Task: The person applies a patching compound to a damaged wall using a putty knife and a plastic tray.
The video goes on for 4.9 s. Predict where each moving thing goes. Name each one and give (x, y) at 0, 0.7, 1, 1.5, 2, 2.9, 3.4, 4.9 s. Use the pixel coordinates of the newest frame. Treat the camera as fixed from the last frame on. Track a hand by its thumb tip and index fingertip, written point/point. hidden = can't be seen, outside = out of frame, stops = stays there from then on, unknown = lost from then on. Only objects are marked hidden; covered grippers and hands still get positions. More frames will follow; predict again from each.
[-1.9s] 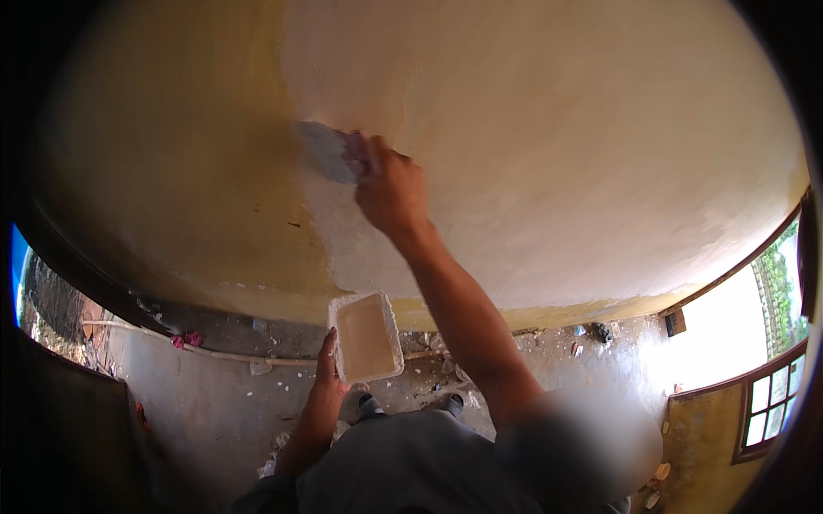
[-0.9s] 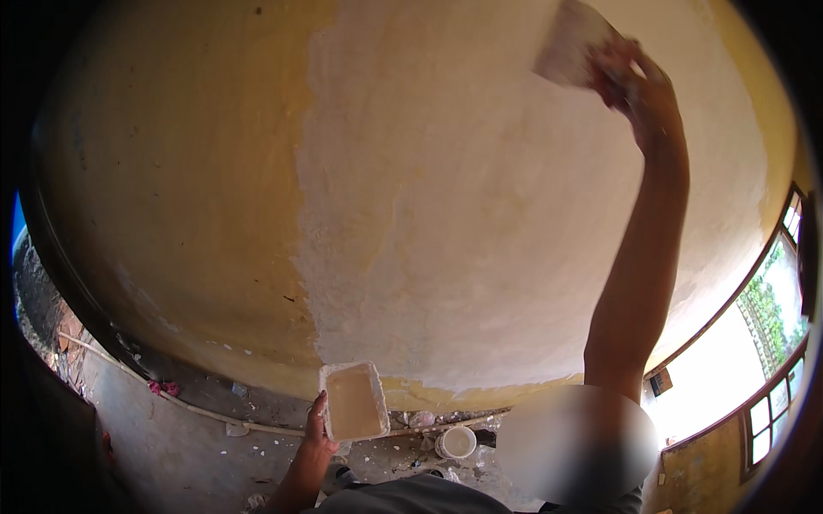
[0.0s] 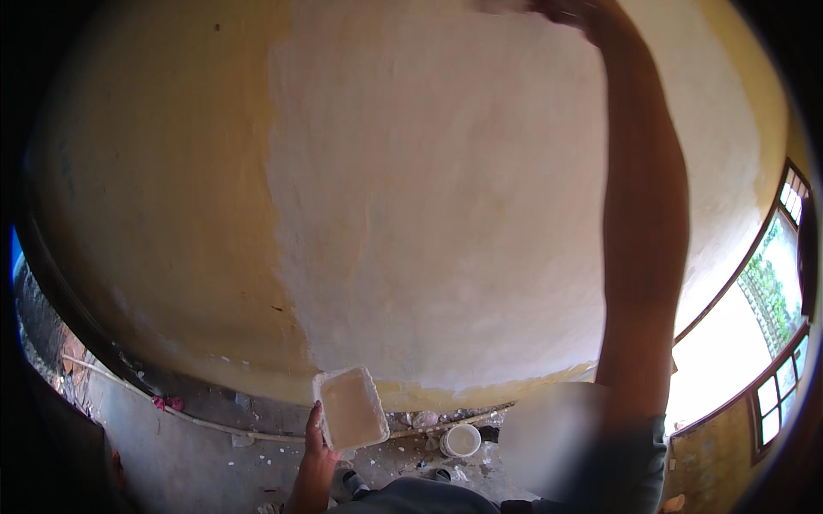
wide putty knife with red grip: (517, 5) (399, 182) (587, 283) (389, 415) (388, 413) (490, 371) (489, 339) (465, 360)
rectangular plastic compound tray: (351, 410) (355, 412) (358, 407) (376, 414) (386, 421) (389, 407) (355, 428) (361, 431)
left hand: (316, 404)/(335, 395) (322, 409)/(340, 402) (326, 399)/(345, 393) (347, 400)/(372, 396) (358, 405)/(384, 403) (358, 398)/(377, 392) (322, 422)/(337, 415) (329, 424)/(345, 419)
right hand: outside (413, 194)/(423, 182) (596, 293)/(603, 285) (415, 424)/(394, 422) (418, 427)/(398, 417) (496, 391)/(493, 378) (499, 351)/(497, 344) (473, 368)/(469, 365)

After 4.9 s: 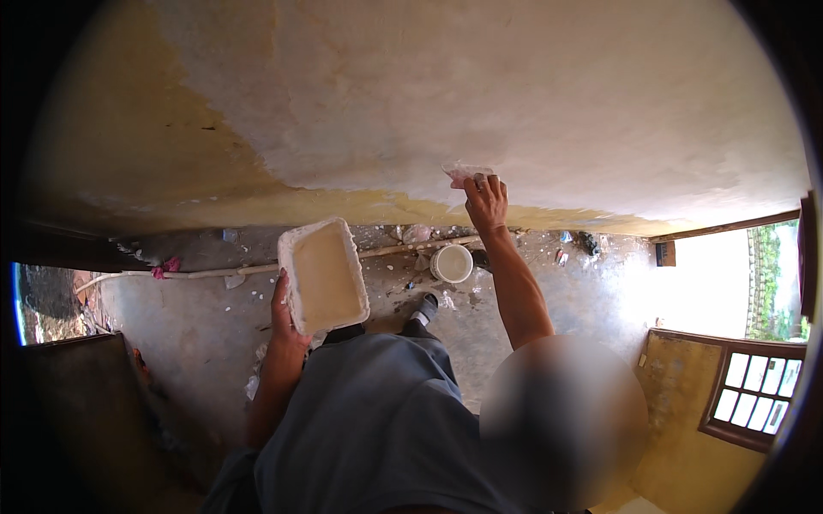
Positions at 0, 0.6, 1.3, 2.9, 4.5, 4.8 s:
wide putty knife with red grip: (465, 176) (486, 169) (510, 126) (450, 198) (465, 287) (466, 281)
rectangular plastic compound tray: (324, 275) (331, 271) (377, 292) (393, 313) (453, 290) (454, 290)
left hand: (282, 272)/(305, 258) (290, 266)/(313, 253) (337, 292)/(355, 278) (357, 317)/(369, 303) (426, 284)/(442, 272) (428, 283)/(442, 272)
right hand: (474, 189)/(469, 185) (505, 182)/(498, 177) (534, 154)/(527, 148) (448, 196)/(447, 193) (489, 297)/(475, 291) (485, 293)/(471, 286)

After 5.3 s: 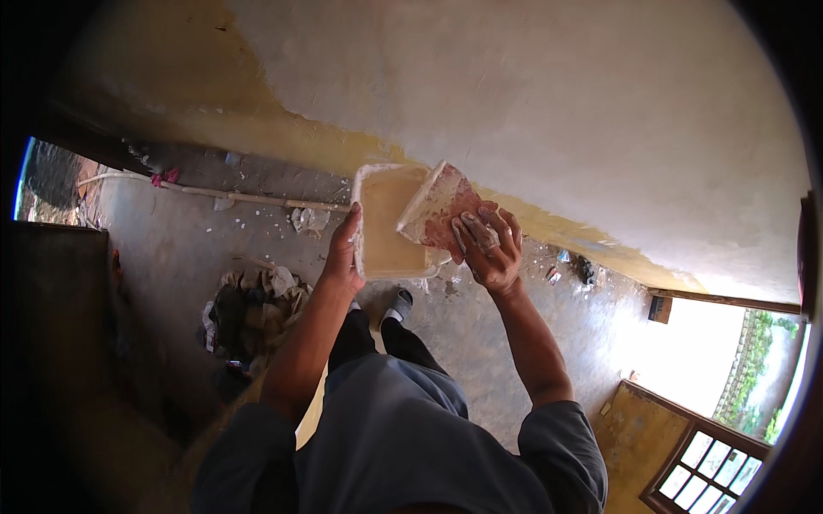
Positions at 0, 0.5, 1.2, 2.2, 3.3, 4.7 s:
wide putty knife with red grip: (442, 209) (427, 156) (447, 141) (450, 157) (423, 115) (425, 137)
rectangular plastic compound tray: (397, 221) (330, 237) (346, 267) (362, 275) stops
left hand: (355, 208)/(380, 201) (289, 238)/(309, 226) (309, 266)/(329, 257) (329, 273)/(347, 264) (334, 269)/(355, 261) (335, 269)/(352, 261)
right hand: (465, 239)/(461, 225) (436, 171)/(431, 160) (460, 156)/(456, 150) (459, 173)/(457, 168) (439, 135)/(442, 135) (440, 148)/(441, 145)

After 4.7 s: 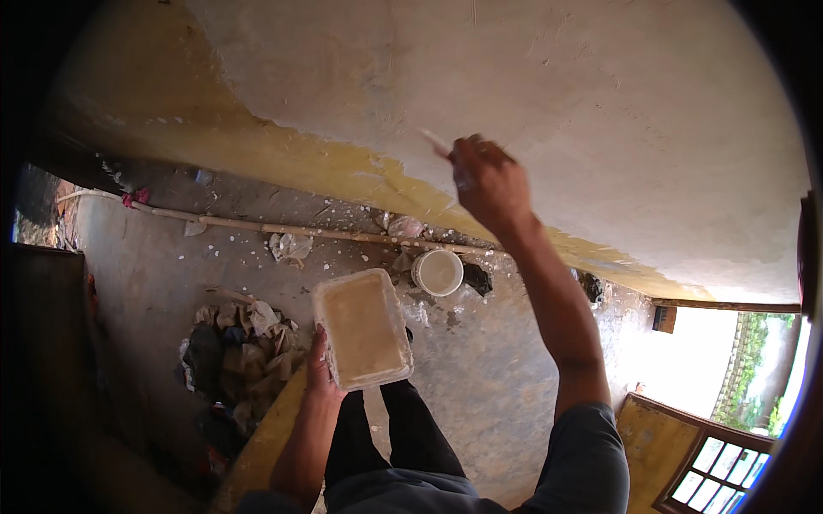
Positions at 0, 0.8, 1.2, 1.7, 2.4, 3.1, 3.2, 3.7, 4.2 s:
wide putty knife with red grip: (440, 145) (422, 110) (359, 141) (549, 185) (487, 179) (547, 193) (571, 220) (569, 179) (454, 150)
rectangular plastic compound tray: (363, 330) (362, 333) (350, 331) (355, 327) (350, 326) (357, 327) (356, 328) (358, 296) (356, 301)
left hand: (320, 330)/(342, 314) (319, 334)/(343, 319) (303, 335)/(328, 316) (310, 328)/(332, 311) (307, 330)/(326, 312) (316, 328)/(334, 311) (315, 331)/(333, 314) (322, 293)/(338, 283) (319, 296)/(338, 288)
right hand: (461, 161)/(463, 156) (441, 118)/(444, 114) (370, 159)/(369, 151) (555, 201)/(553, 194) (499, 193)/(496, 189) (545, 214)/(545, 205) (557, 231)/(556, 224) (574, 199)/(574, 188) (476, 165)/(470, 163)

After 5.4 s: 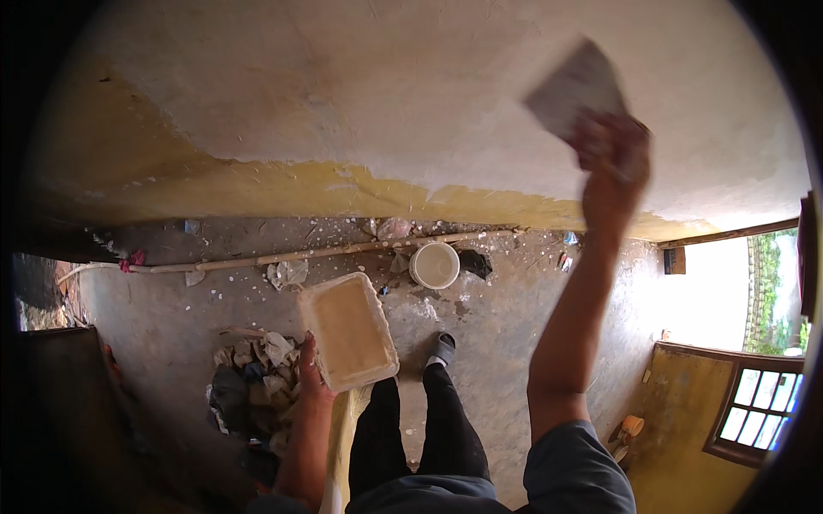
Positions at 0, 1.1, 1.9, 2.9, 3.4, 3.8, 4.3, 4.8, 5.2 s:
wide putty knife with red grip: (580, 98) (387, 16) (561, 44) (336, 16) (356, 75) (312, 29) (426, 4) (302, 126) (466, 134)
rectangular plastic compound tray: (348, 332) (348, 338) (355, 341) stops
left hand: (307, 336)/(327, 318) (310, 340)/(330, 327) (317, 340)/(339, 326) (321, 338)/(343, 323) (324, 339)/(348, 325) (321, 344)/(344, 327) (320, 341)/(344, 326) (330, 342)/(350, 329) (325, 345)/(341, 332)
right hand: (596, 123)/(601, 117) (423, 23)/(434, 24) (570, 74)/(568, 57) (378, 45)/(377, 37) (416, 88)/(417, 86) (357, 52)/(356, 44) (474, 16)/(480, 7) (329, 134)/(338, 134) (481, 155)/(478, 142)

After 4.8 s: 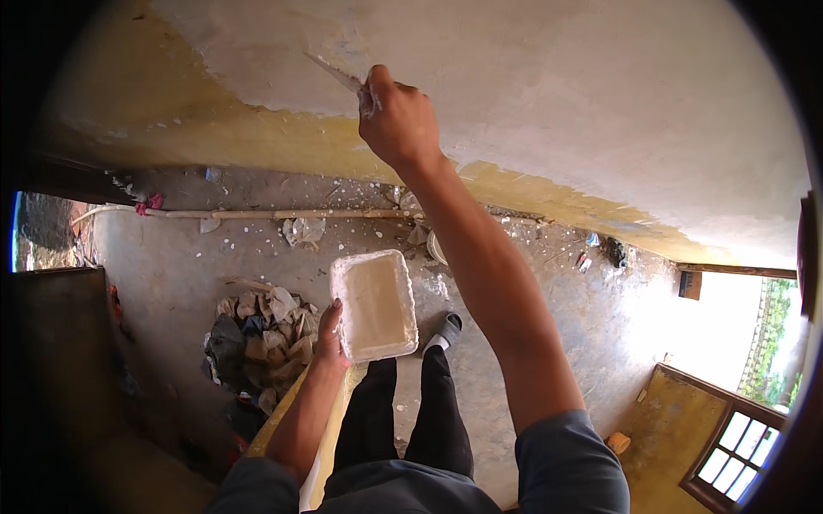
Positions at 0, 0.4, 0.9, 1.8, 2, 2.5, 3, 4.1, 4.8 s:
wide putty knife with red grip: (341, 76) (508, 109) (585, 246) (456, 285) (450, 272) (447, 260) (448, 261) (448, 272) (459, 254)
rectangular plastic compound tray: (374, 306) (369, 307) (388, 289) (413, 266) (406, 267) (401, 268) (406, 265) (434, 247) (402, 247)
left hand: (338, 304)/(359, 293) (332, 307)/(349, 295) (357, 287)/(367, 272) (393, 265)/(397, 258) (387, 266)/(390, 260) (382, 267)/(387, 261) (389, 264)/(393, 258) (420, 243)/(423, 238) (381, 246)/(391, 241)
right hand: (368, 88)/(377, 89) (521, 133)/(518, 120) (592, 251)/(595, 252) (460, 255)/(462, 260) (446, 258)/(450, 262) (452, 250)/(456, 249) (463, 238)/(467, 237) (462, 248)/(468, 247) (458, 236)/(458, 243)

